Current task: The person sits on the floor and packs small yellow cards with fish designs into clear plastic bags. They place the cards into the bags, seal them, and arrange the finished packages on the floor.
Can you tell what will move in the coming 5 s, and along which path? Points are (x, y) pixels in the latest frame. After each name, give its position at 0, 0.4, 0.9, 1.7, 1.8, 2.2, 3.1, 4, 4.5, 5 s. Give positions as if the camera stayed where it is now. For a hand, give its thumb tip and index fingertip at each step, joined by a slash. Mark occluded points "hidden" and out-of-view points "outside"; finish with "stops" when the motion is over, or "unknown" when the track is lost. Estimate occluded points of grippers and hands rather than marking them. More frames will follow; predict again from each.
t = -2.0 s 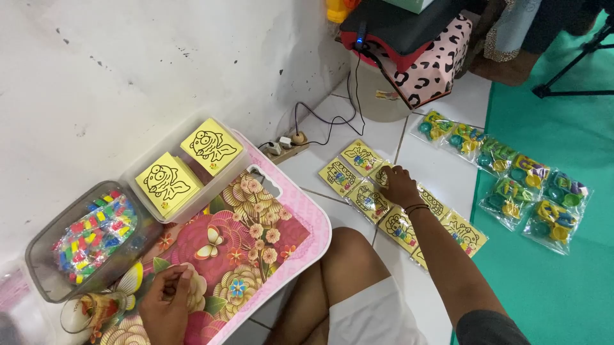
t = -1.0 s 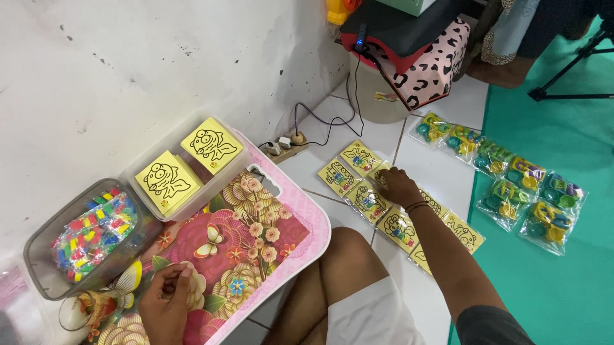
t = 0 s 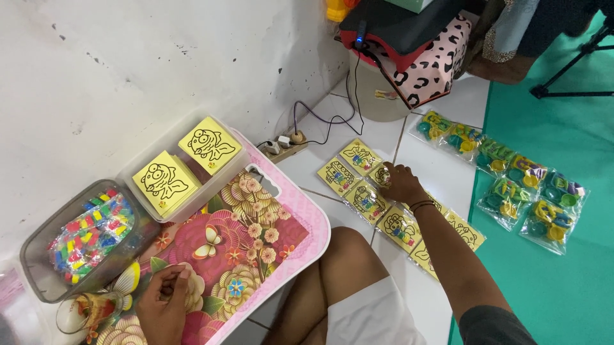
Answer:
left hand: (184, 275)/(184, 273) (185, 274)/(184, 272) (185, 274)/(184, 271) (187, 272)/(186, 269) (187, 271)/(186, 269) (187, 272)/(186, 269) (182, 263)/(181, 253) (97, 279)/(85, 264) (56, 276)/(54, 264) (90, 269)/(91, 275)
right hand: (382, 192)/(387, 163) (383, 190)/(390, 163) (384, 188)/(390, 164) (363, 213)/(356, 194) (363, 214)/(356, 195) (364, 210)/(358, 191) (220, 225)/(193, 206) (201, 242)/(199, 234) (195, 237)/(193, 226) (184, 238)/(182, 225)

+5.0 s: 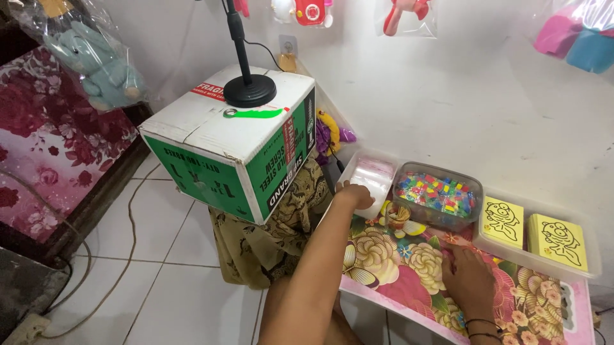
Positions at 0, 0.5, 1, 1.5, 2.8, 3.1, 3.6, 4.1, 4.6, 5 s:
clear plastic bag: hidden (366, 186) (420, 174) (449, 258) (450, 255) (449, 252) (449, 248) (451, 249) (453, 252) (451, 260)
left hand: (372, 199)/(361, 199) (372, 195)/(360, 196) (418, 196)/(421, 185) (444, 279)/(442, 270) (430, 257)/(430, 250) (424, 251)/(429, 255) (425, 247)/(416, 261) (423, 248)/(415, 260) (431, 255)/(429, 257) (427, 236)/(425, 263)
right hand: (446, 259)/(450, 250) (444, 258)/(448, 250) (451, 261)/(451, 256) (494, 268)/(469, 251) (480, 265)/(481, 261) (483, 260)/(479, 261) (485, 260)/(479, 266) (486, 261)/(481, 264) (482, 265)/(479, 255) (492, 262)/(479, 260)

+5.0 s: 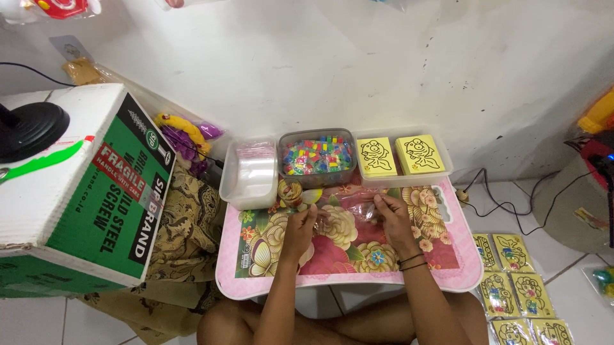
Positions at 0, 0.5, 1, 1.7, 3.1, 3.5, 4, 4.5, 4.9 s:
left hand: (316, 201)/(325, 226) (325, 215)/(324, 226) (319, 211)/(324, 219) (328, 214)/(326, 221) (312, 203)/(319, 211) (320, 208)/(325, 219) (321, 210)/(324, 221) (322, 213)/(326, 216) (325, 211)/(325, 224)
right hand: (376, 194)/(368, 197) (375, 191)/(364, 193) (379, 196)/(367, 196) (378, 191)/(363, 210) (356, 216)/(358, 218) (383, 199)/(374, 201) (378, 201)/(373, 200) (369, 213)/(367, 225) (371, 210)/(369, 226)

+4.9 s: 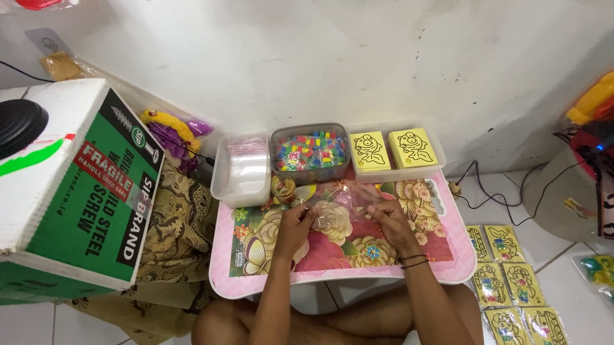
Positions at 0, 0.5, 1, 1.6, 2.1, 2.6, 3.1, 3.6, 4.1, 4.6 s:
clear plastic bag: (341, 200) (342, 200) (340, 199) (332, 190) (321, 190) stops
left hand: (319, 208)/(319, 221) (316, 209)/(319, 211) (314, 208)/(317, 209) (310, 203)/(312, 206) (301, 202)/(310, 205) stops
right hand: (365, 207)/(364, 223) (369, 207)/(371, 224) (384, 198)/(372, 192) (395, 183)/(392, 180) (405, 163)/(409, 160) (398, 158)/(400, 160) (406, 156)/(408, 155) (412, 162)/(410, 160) (405, 156)/(413, 154) (431, 136)/(419, 128)

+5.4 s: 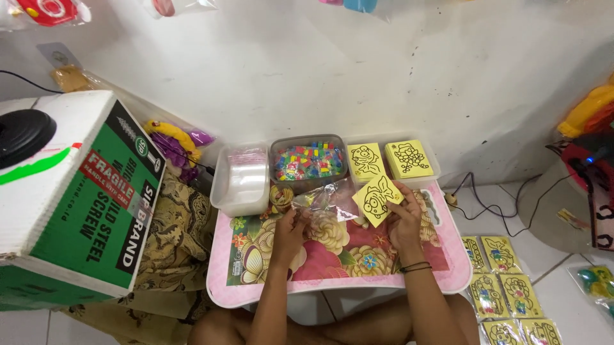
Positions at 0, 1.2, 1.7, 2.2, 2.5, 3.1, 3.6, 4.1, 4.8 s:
clear plastic bag: (326, 201) (330, 205) (336, 205) (341, 206) (341, 207) (341, 211) (342, 211) (338, 213) (334, 214)
yellow fish card: (378, 199) (380, 195) (373, 197) (370, 200) (365, 204) (363, 206) (346, 211) (339, 213) (333, 214)
left hand: (308, 210)/(311, 219) (315, 216)/(317, 218) (314, 215)/(318, 213) (307, 210)/(318, 215) (310, 210)/(321, 217) (311, 210)/(322, 212) (307, 213)/(319, 214) (316, 223)/(318, 223) (317, 220)/(313, 230)
right hand: (387, 202)/(395, 183) (389, 200)/(400, 182) (382, 202)/(397, 187) (379, 204)/(392, 184) (379, 205)/(383, 190) (365, 206)/(377, 193) (368, 204)/(369, 200) (365, 207)/(365, 197) (358, 215)/(360, 201)

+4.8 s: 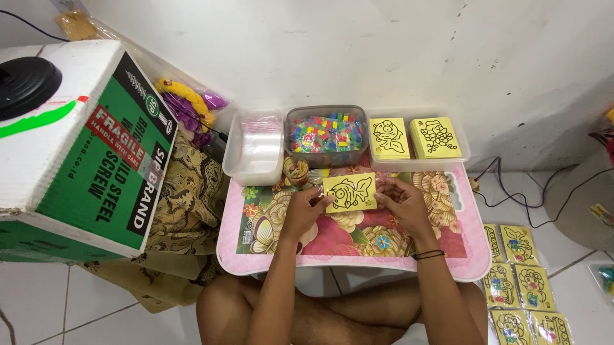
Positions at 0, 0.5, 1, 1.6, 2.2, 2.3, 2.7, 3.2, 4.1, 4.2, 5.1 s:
left hand: (332, 198)/(328, 207) (330, 197)/(331, 196) (331, 198)/(332, 197) (330, 197)/(332, 196) (330, 198)/(332, 197) (330, 198)/(332, 193) (328, 196)/(333, 193) (326, 194)/(333, 195) (323, 196)/(329, 190) (323, 195)/(328, 189) (325, 192)/(323, 179)
right hand: (376, 195)/(379, 180) (374, 199)/(373, 185) (371, 200)/(370, 188) (378, 197)/(371, 195) (375, 202)/(368, 188) (375, 203)/(369, 188) (378, 199)/(372, 182) (377, 203)/(370, 190) (379, 197)/(369, 188) (382, 196)/(371, 188) (377, 196)/(375, 173)

